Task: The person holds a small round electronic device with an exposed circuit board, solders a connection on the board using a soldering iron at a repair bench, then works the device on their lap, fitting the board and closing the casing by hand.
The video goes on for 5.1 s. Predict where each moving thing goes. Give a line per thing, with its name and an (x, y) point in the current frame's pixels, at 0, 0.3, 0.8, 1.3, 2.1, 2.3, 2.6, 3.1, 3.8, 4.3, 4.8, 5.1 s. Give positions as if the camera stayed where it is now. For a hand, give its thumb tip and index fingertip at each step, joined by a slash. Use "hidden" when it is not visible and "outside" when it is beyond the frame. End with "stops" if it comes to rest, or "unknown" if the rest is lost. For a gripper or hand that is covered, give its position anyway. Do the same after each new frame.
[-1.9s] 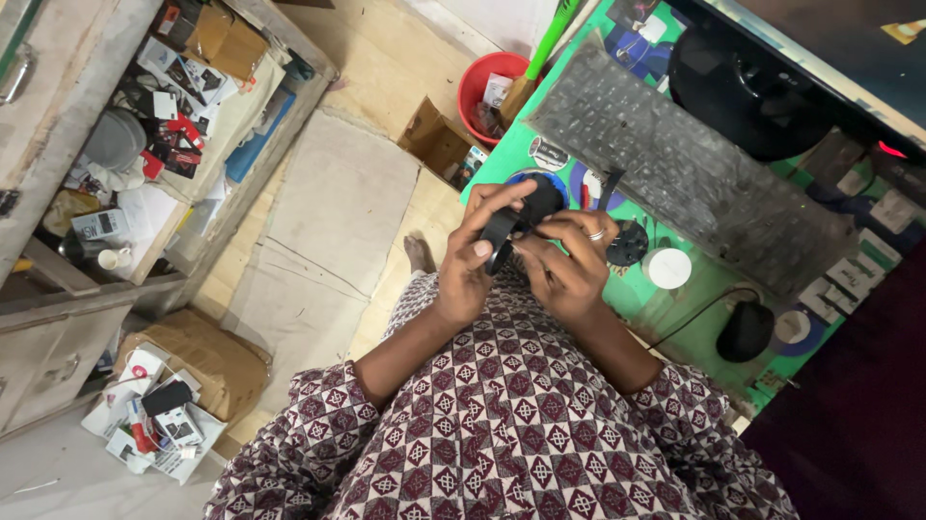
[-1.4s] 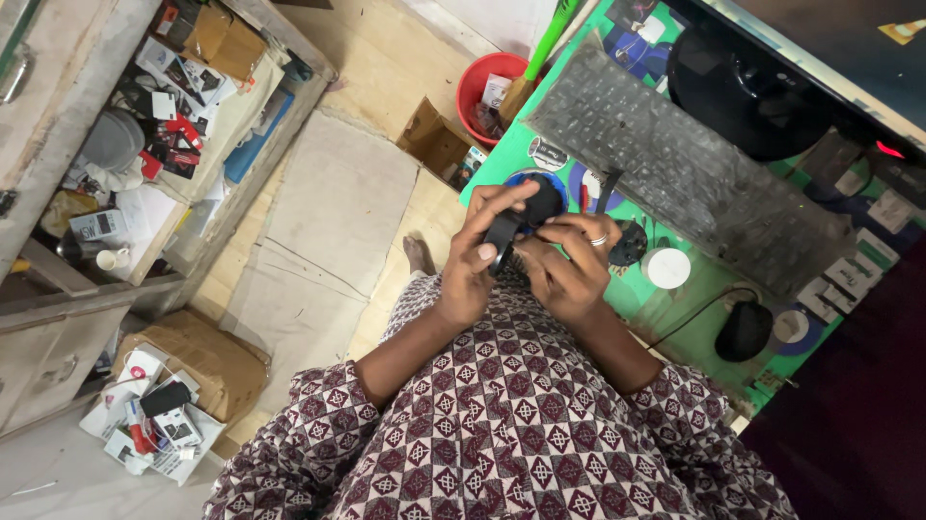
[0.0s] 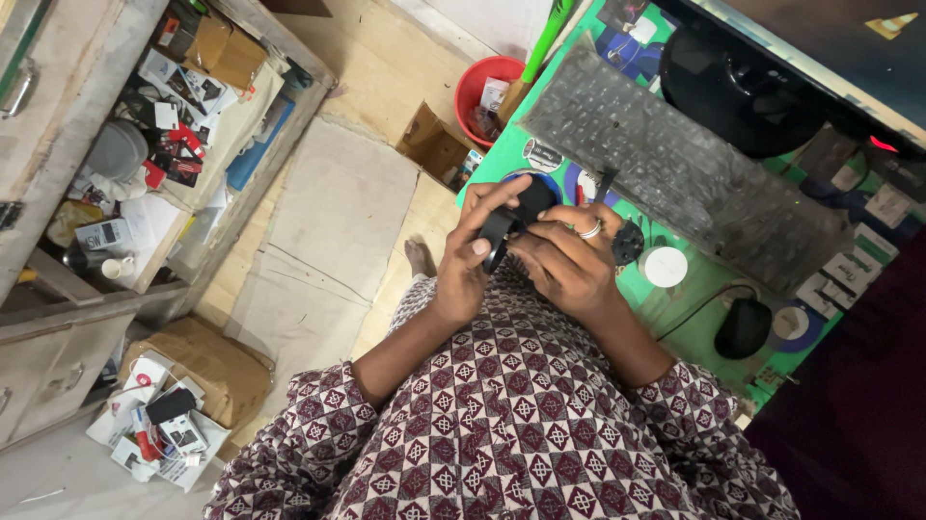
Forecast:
round black casing with circuit board: (496, 237) (495, 238) (477, 228) (462, 228) (467, 241) (475, 244) (484, 251) stops
left hand: (482, 244)/(523, 180) (482, 247)/(523, 183) (443, 215)/(491, 169) (421, 204)/(479, 181) (456, 233)/(474, 199) (466, 243)/(480, 199) (484, 250)/(491, 205) (489, 253)/(496, 204) (489, 251)/(497, 202) (487, 252)/(496, 199) (477, 251)/(497, 198) (480, 252)/(500, 198)
right hand: (513, 249)/(516, 242) (514, 248)/(518, 244) (521, 236)/(527, 229) (528, 232)/(530, 230) (517, 239)/(520, 228) (513, 242)/(518, 234) (507, 247)/(512, 239) (506, 242)/(512, 237) (518, 247)/(513, 243) (515, 246)/(511, 242) stops

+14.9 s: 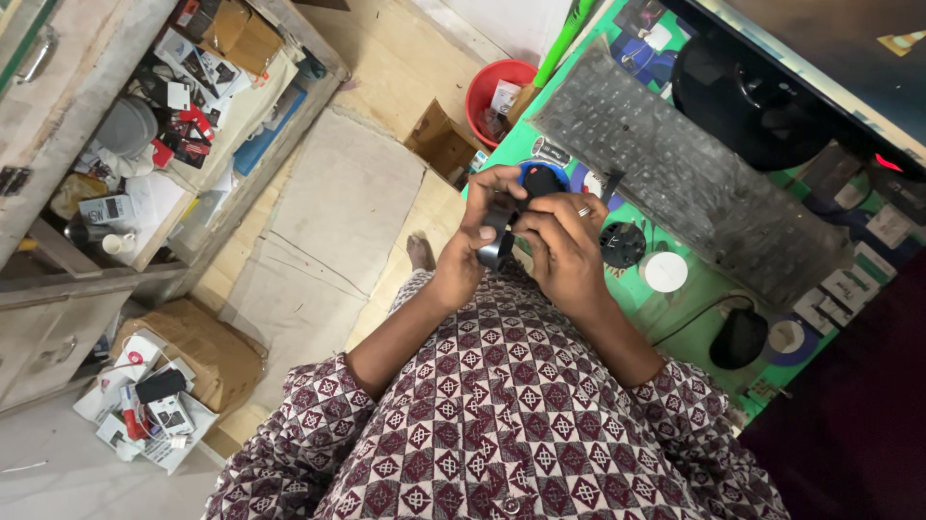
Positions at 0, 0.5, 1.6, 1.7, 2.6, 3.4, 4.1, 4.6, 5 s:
tiny white connector: (508, 227) (509, 227) (509, 227) (509, 228) (510, 228) (509, 227) (514, 227) (537, 212) (542, 209)
right hand: (520, 232)/(523, 227) (519, 231)/(526, 226) (520, 231)/(527, 226) (520, 231)/(527, 226) (520, 232)/(526, 226) (520, 233)/(525, 226) (520, 232)/(528, 228) (540, 224)/(546, 222) (542, 222)/(549, 206)

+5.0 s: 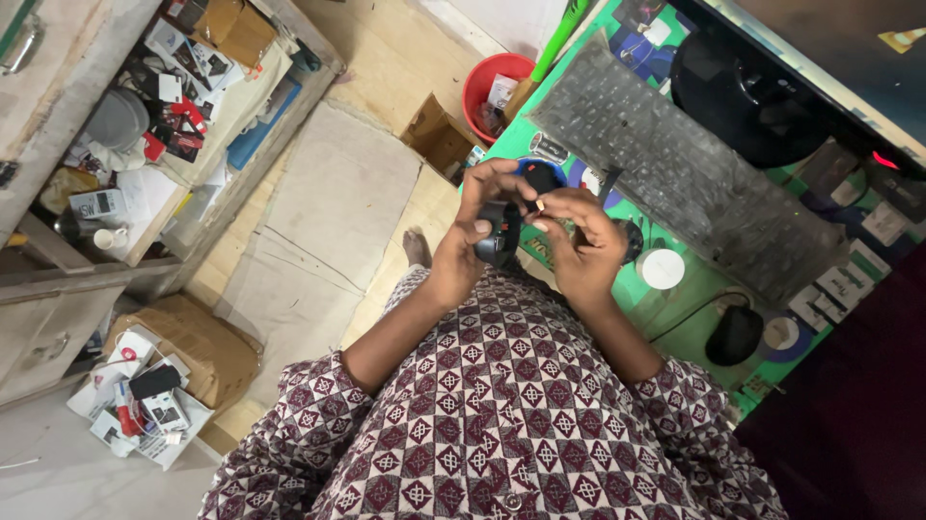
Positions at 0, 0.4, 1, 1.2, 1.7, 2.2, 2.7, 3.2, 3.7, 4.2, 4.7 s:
round black casing with circuit board: (498, 233) (491, 232) (491, 232) (488, 232) (471, 226) (424, 214) (471, 250) (485, 272) (491, 268) (488, 274) (455, 274)
tiny white connector: (540, 205) (529, 221) (536, 222) (526, 221) (513, 217) hidden hidden hidden (566, 257) (551, 273) (509, 262)
left hand: (484, 229)/(513, 167) (481, 232)/(505, 169) (478, 223)/(510, 185) (500, 216)/(508, 211) (509, 220)/(499, 217) (454, 195)/(449, 201) (482, 215)/(495, 226) (516, 261)/(515, 268) (484, 223)/(532, 219) (450, 241)/(518, 209) (441, 280)/(464, 222)
right hand: (539, 218)/(547, 202) (531, 224)/(536, 217) (537, 225)/(541, 221) (527, 225)/(535, 215) (515, 222)/(522, 209) (537, 204)/(542, 194) (535, 222)/(546, 193) (525, 268)/(529, 248) (565, 261)/(574, 250) (560, 278)/(560, 264) (512, 270)/(513, 252)

